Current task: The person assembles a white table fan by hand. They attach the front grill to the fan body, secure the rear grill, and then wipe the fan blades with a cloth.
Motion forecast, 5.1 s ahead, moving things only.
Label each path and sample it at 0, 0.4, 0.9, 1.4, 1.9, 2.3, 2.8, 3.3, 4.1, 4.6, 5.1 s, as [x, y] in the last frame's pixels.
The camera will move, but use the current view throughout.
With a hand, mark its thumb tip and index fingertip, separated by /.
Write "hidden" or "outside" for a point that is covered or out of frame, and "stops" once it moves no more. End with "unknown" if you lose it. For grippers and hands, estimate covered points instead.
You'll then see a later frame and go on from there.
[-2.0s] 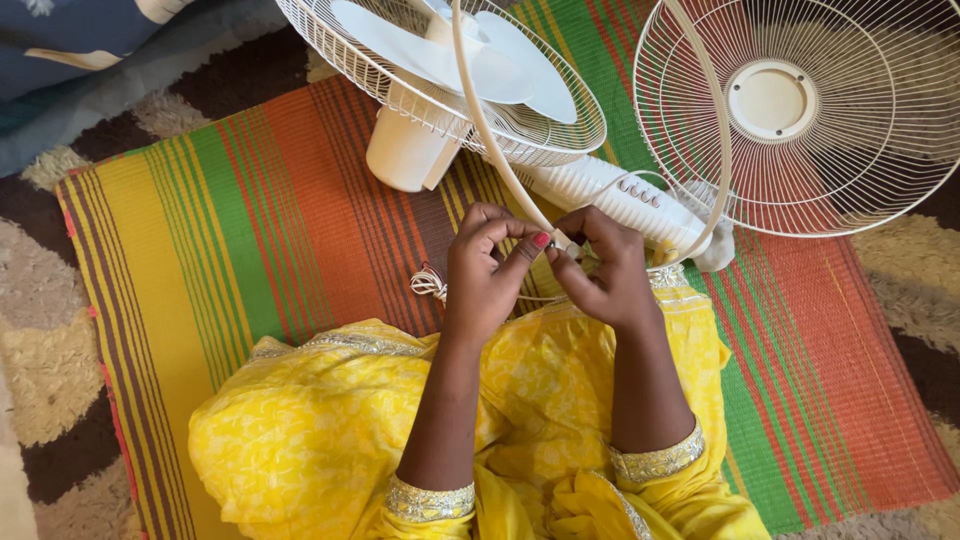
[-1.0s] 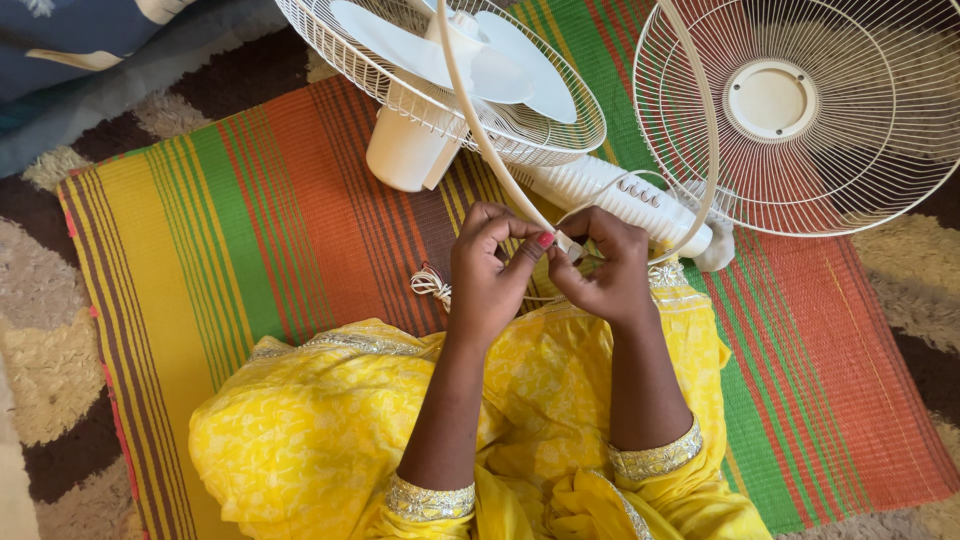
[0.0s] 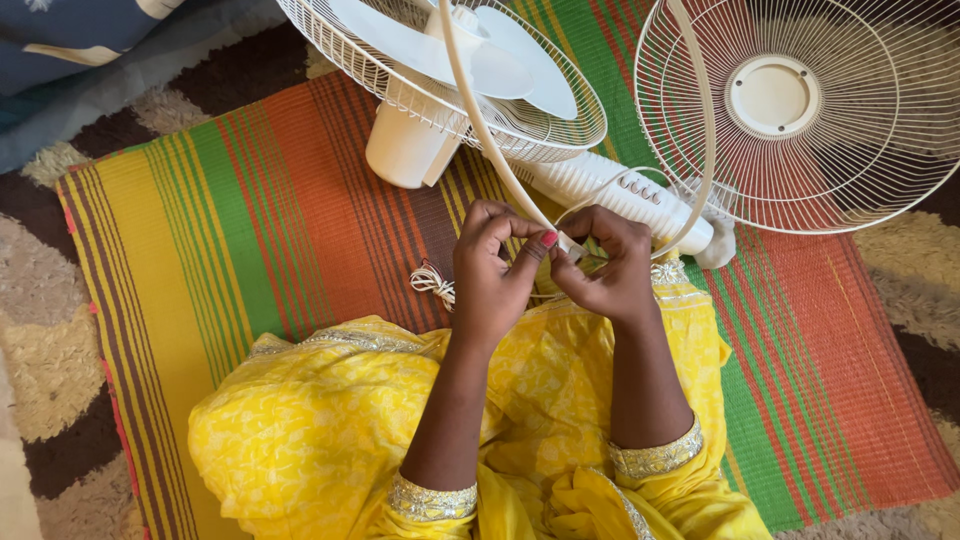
left hand: [555, 238]/[544, 233] [555, 238]/[541, 234] [547, 229]/[531, 233] [537, 221]/[525, 227] [534, 227]/[525, 229] [529, 228]/[527, 228] [525, 230]/[525, 228] [528, 230]/[527, 232] [528, 228]/[526, 231] [522, 233]/[524, 226] [525, 231]/[517, 236]
right hand: [560, 252]/[572, 242] [550, 246]/[570, 240] [544, 241]/[558, 232] [530, 246]/[556, 210] [532, 244]/[553, 219] [526, 251]/[549, 217] [527, 251]/[550, 214] [528, 250]/[549, 216] stops

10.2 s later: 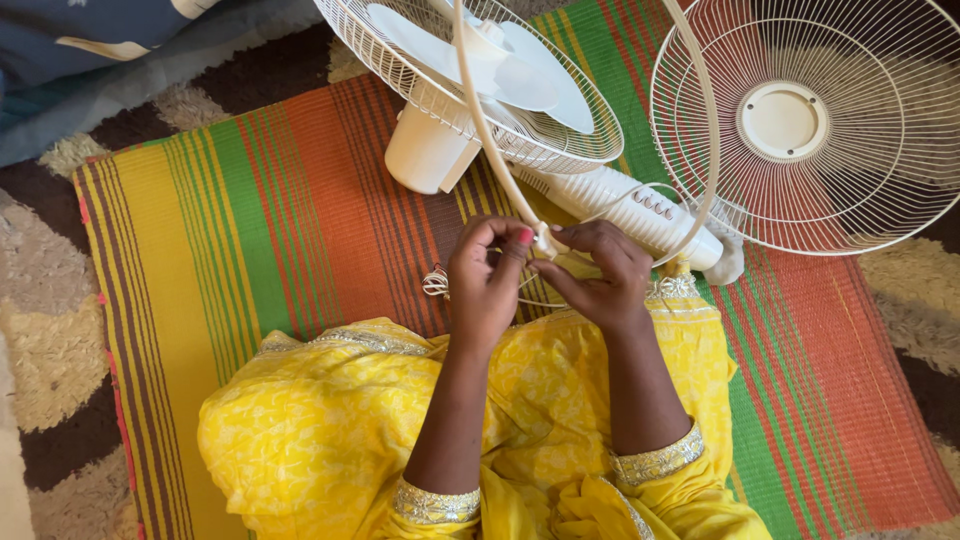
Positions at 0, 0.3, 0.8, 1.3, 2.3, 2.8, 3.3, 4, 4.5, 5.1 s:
white plastic fan rim ring: [585, 93] [579, 93] [549, 88] [560, 88] [573, 89] [573, 90] [573, 90] [575, 92] stops
left hand: [531, 234]/[530, 234] [527, 232]/[519, 219] [533, 246]/[506, 225] [521, 244]/[516, 227] stops
right hand: [532, 260]/[564, 239] [547, 244]/[556, 224] stops

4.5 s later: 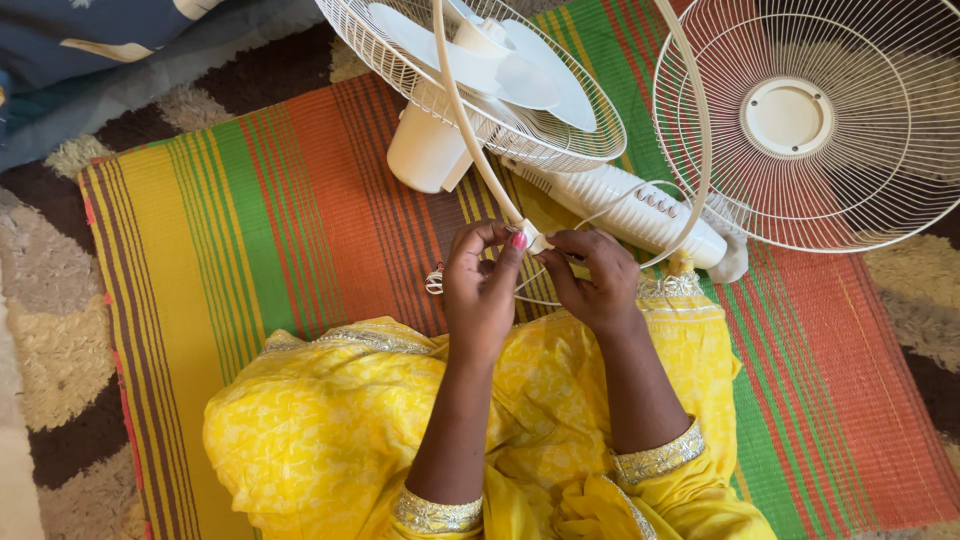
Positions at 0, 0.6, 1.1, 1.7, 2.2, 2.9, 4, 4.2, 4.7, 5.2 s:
white plastic fan rim ring: [571, 93] [576, 92] [575, 93] [574, 92] [574, 92] [574, 82] [575, 93] [557, 104] [395, 167] [402, 180]
white table fan with blades and rear grill: [478, 98] [478, 98] [478, 98] [478, 98] [478, 98] [478, 98] [455, 90] [448, 92] [439, 146] [428, 164]
left hand: [520, 239]/[514, 236] [512, 245]/[513, 229] [519, 242]/[515, 236] [513, 246]/[515, 234] [515, 247]/[513, 241] [501, 384]/[496, 358] [408, 82]/[309, 43] [409, 146]/[313, 94] [353, 302]/[302, 274] [334, 323]/[271, 284]
right hand: [543, 248]/[559, 239] [542, 249]/[557, 238] [541, 252]/[556, 241] [542, 252]/[557, 242] [543, 254]/[558, 242] [555, 249]/[573, 236] [537, 263]/[552, 232] [519, 272]/[534, 246] [388, 368]/[374, 344] [393, 389]/[381, 365]

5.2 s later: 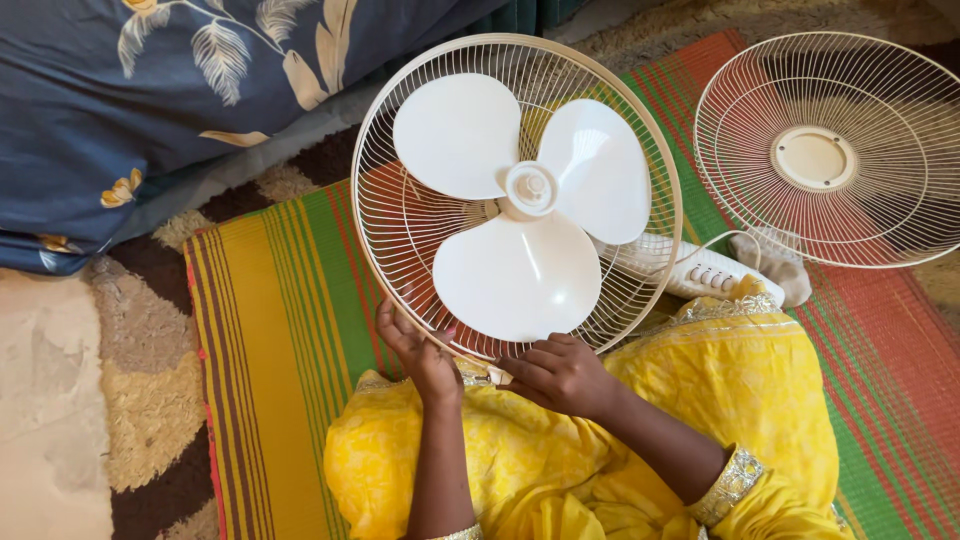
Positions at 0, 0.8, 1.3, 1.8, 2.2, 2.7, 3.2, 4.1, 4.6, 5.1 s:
white plastic fan rim ring: [518, 204] [512, 213] [519, 213] [527, 214] [519, 212] [512, 212] [523, 215] [502, 214] [504, 220] [503, 228]
white table fan with blades and rear grill: [526, 198] [521, 203] [532, 205] [538, 208] [530, 208] [523, 219] [532, 232] [510, 240] [514, 244] [511, 249]
left hand: [447, 331]/[394, 298] [427, 325]/[391, 306] [431, 328]/[398, 309] [435, 321]/[400, 299] [392, 294]/[396, 298] [356, 243]/[330, 236] [361, 213]/[345, 182] [395, 94]/[393, 91] [402, 108]/[396, 99] [356, 169]/[352, 156]
right hand: [509, 386]/[502, 360] [496, 394]/[490, 365] [664, 112]/[677, 103] [673, 89]/[650, 112] [650, 96]/[649, 101] [642, 101]/[647, 99] [625, 64]/[627, 57] [514, 51]/[512, 44] [518, 61]/[517, 54] [554, 79]/[553, 67]

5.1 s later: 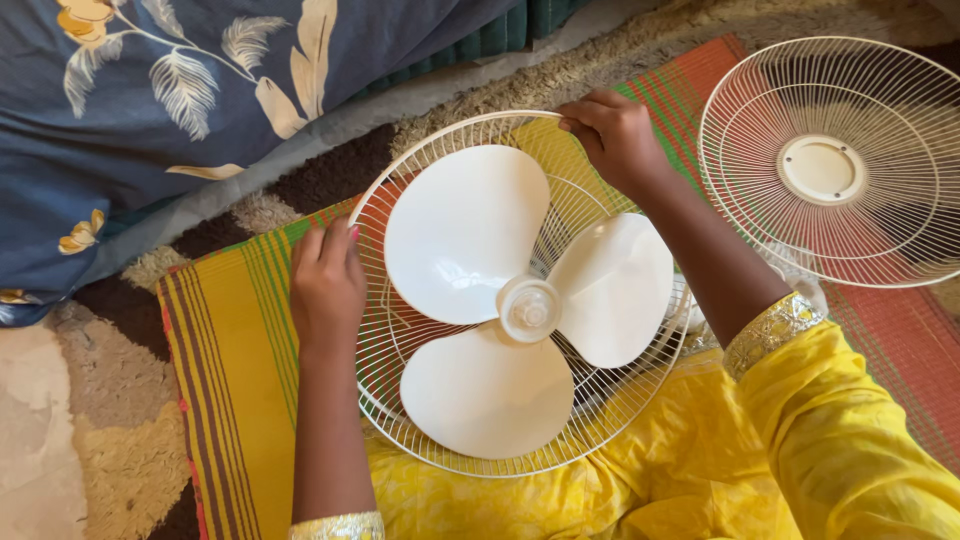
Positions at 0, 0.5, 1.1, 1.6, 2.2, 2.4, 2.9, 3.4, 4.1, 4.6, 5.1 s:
white plastic fan rim ring: [518, 288] [520, 299] [505, 295] [502, 284] [488, 251] [492, 251] [482, 244] [494, 252] [485, 259] [488, 258] [499, 276]
white table fan with blades and rear grill: [526, 306] [536, 318] [524, 320] [525, 302] [516, 264] [520, 263] [509, 255] [519, 260] [511, 266] [514, 260] [523, 275]
left hand: [351, 236]/[346, 222] [341, 321]/[335, 309] [333, 372]/[329, 363] [328, 329]/[332, 325] [311, 282]/[313, 284] [314, 274]/[314, 277] [353, 299]/[320, 279] [641, 427]/[651, 399] [624, 424]/[627, 409] [593, 497]/[561, 476] [517, 457]/[509, 459]
right hand: [563, 122]/[562, 110] [629, 158]/[631, 147] [664, 213]/[672, 206] [671, 226]/[679, 214] [681, 259]/[690, 234] [681, 306]/[692, 278] [678, 323]/[684, 305] [677, 323]/[683, 304] [669, 325]/[676, 310] [671, 320]/[676, 305] [671, 321]/[679, 298]

